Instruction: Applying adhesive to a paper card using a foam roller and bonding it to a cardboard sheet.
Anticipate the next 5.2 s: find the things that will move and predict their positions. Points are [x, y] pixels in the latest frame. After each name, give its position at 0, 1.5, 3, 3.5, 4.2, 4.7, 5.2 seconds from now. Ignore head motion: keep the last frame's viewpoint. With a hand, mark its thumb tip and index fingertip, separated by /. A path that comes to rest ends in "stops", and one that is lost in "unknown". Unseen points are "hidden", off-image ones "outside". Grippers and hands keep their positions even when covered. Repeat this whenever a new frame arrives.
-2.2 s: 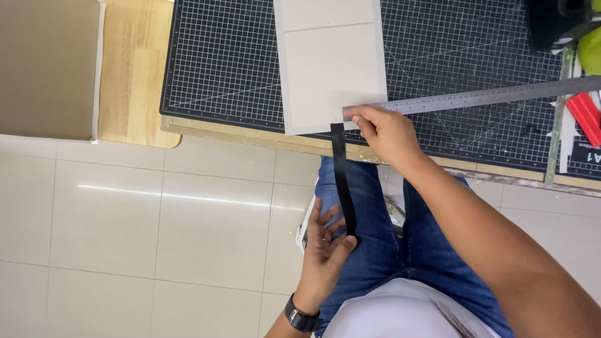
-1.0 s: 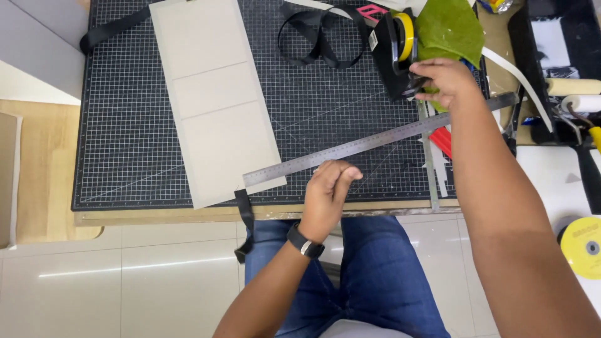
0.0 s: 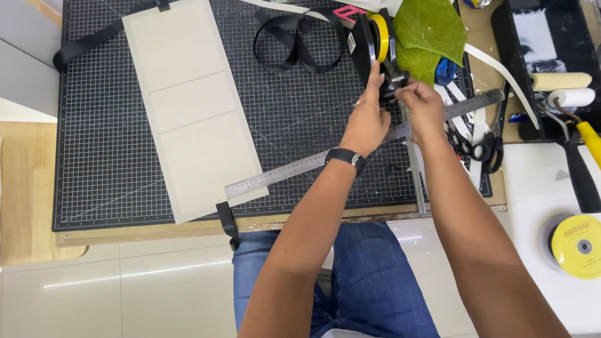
long steel ruler: [366, 144] [359, 126] [353, 121] stops
small piece of clear tape: hidden hidden [208, 210] [225, 201] [227, 199] [228, 200] [223, 200]
left hand: [381, 113]/[373, 63] [188, 197]/[163, 171] [190, 216]/[162, 184] [208, 210]/[177, 186] [215, 207]/[173, 182] [212, 208]/[169, 181] [204, 205]/[167, 189]
right hand: [398, 93]/[399, 94] [296, 158]/[293, 137] [219, 208]/[218, 204] [235, 196]/[237, 194] [237, 194]/[241, 192] [237, 194]/[242, 192] [235, 197]/[238, 186]

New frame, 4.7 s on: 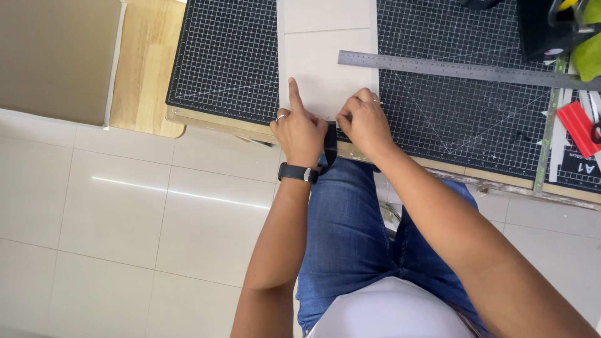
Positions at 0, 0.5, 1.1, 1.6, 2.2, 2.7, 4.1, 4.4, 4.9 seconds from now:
long steel ruler: [486, 72] [486, 72] [486, 72] [486, 72] [486, 72] [486, 72] [486, 72] [486, 72] [503, 76]
left hand: [315, 123]/[287, 82] [307, 119]/[278, 92] [311, 120]/[275, 96] [333, 157]/[290, 124] [313, 141]/[309, 114] [305, 140]/[302, 115] [305, 142]/[296, 114] [303, 144]/[301, 115] [292, 146]/[283, 115]
right hand: [339, 118]/[346, 117] [341, 119]/[350, 107] [331, 116]/[348, 103] [321, 120]/[343, 104] [335, 113]/[347, 100] [345, 115]/[351, 95] [345, 115]/[351, 95] [346, 116]/[349, 96] [494, 81]/[502, 62]

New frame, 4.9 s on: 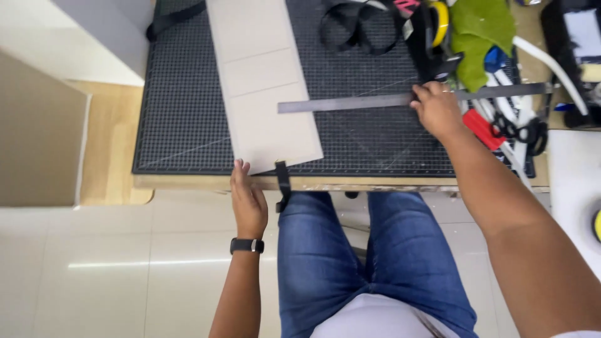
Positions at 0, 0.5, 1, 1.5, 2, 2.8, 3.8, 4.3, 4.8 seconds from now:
long creased cardboard sheet: [260, 71] [260, 71] [260, 71] [260, 71] [260, 71] [259, 77] [302, 156] [352, 143] [402, 107]
long steel ruler: [418, 98] [413, 102] [432, 82] [570, 9] [523, 56] [522, 93] stops
black ribbon strip: [285, 188] [285, 188] [285, 188] [285, 188] [285, 188] [285, 188] [267, 288] [269, 295] [285, 275]
black ribbon strip: [174, 19] [174, 19] [174, 19] [174, 19] [174, 19] [174, 19] [259, 52] [301, 61] [327, 24]
left hand: [252, 187]/[237, 161] [263, 188]/[245, 170] [251, 192]/[244, 181] [233, 192]/[233, 186] [218, 179]/[227, 174] [247, 153]/[220, 151] [330, 269]/[351, 244] [366, 291]/[386, 284] [377, 286]/[402, 286]
right hand: [413, 102]/[414, 87] [427, 104]/[422, 91] [436, 81]/[432, 80] [574, 59]/[578, 45] [521, 81]/[540, 65] [305, 135]/[323, 124] [298, 114]/[292, 123] [342, 101]/[323, 107] [400, 26]/[366, 31]

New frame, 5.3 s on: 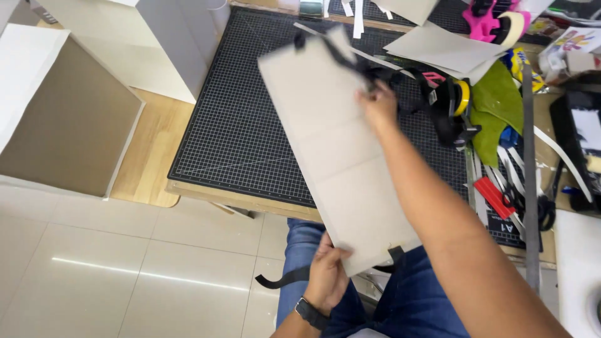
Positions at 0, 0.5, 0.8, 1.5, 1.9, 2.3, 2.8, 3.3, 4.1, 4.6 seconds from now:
long creased cardboard sheet: [343, 152] [343, 174] [365, 174] [372, 176] stops
black ribbon strip: [299, 275] [323, 257] [380, 246] [463, 223] [463, 223] hidden hidden hidden hidden hidden
black ribbon strip: [338, 54] [276, 76] [285, 79] [285, 79] [217, 91] [229, 99] stops
white paper card: [441, 49] [441, 49] [441, 49] [440, 44] [385, 66] [330, 150] stops
left hand: [349, 255]/[343, 225] [395, 251]/[395, 240] [427, 254]/[432, 269] [332, 146]/[331, 118] [251, 91]/[235, 80] [285, 163]/[271, 145] [284, 161]/[273, 147] [285, 160]/[273, 150] [279, 159]/[268, 143] [266, 163]/[255, 139]
right hand: [357, 91]/[364, 100] [360, 158]/[365, 134] [396, 190]/[397, 165] [479, 62]/[468, 57] [445, 107]/[431, 98] [371, 189]/[360, 185] [369, 176]/[367, 159] [369, 170]/[373, 151] [367, 170]/[378, 143] [367, 170]/[378, 144]

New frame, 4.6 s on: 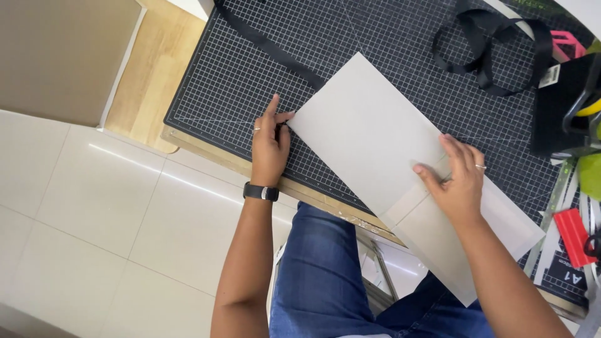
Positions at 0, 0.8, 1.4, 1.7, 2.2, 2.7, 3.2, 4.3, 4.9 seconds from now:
left hand: [284, 130]/[275, 97] [295, 129]/[279, 99] stops
right hand: [413, 168]/[440, 138] [414, 169]/[441, 139] [414, 170]/[450, 138] [412, 170]/[464, 132] [413, 171]/[464, 133] [414, 172]/[457, 134] [414, 170]/[453, 133] stops

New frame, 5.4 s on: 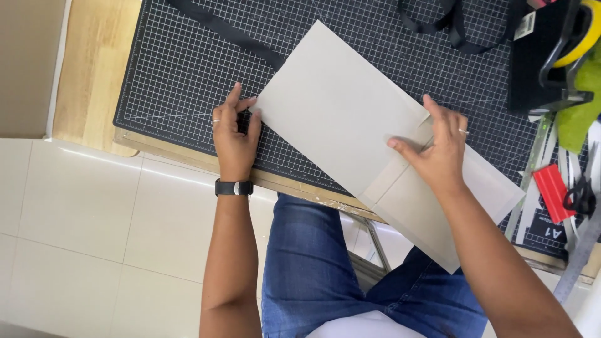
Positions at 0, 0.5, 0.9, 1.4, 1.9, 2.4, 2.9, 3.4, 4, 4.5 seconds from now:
white paper card: [338, 107] [392, 67] [448, 24] outside stops
left hand: [256, 114]/[238, 85] [256, 113]/[242, 86] [274, 123]/[248, 91] [266, 138]/[250, 117] [593, 248]/outside outside outside outside outside [593, 314]/outside
right hand: [389, 145]/[428, 99] [482, 77]/[497, 66] [567, 31]/[580, 20] outside outside outside outside outside outside outside

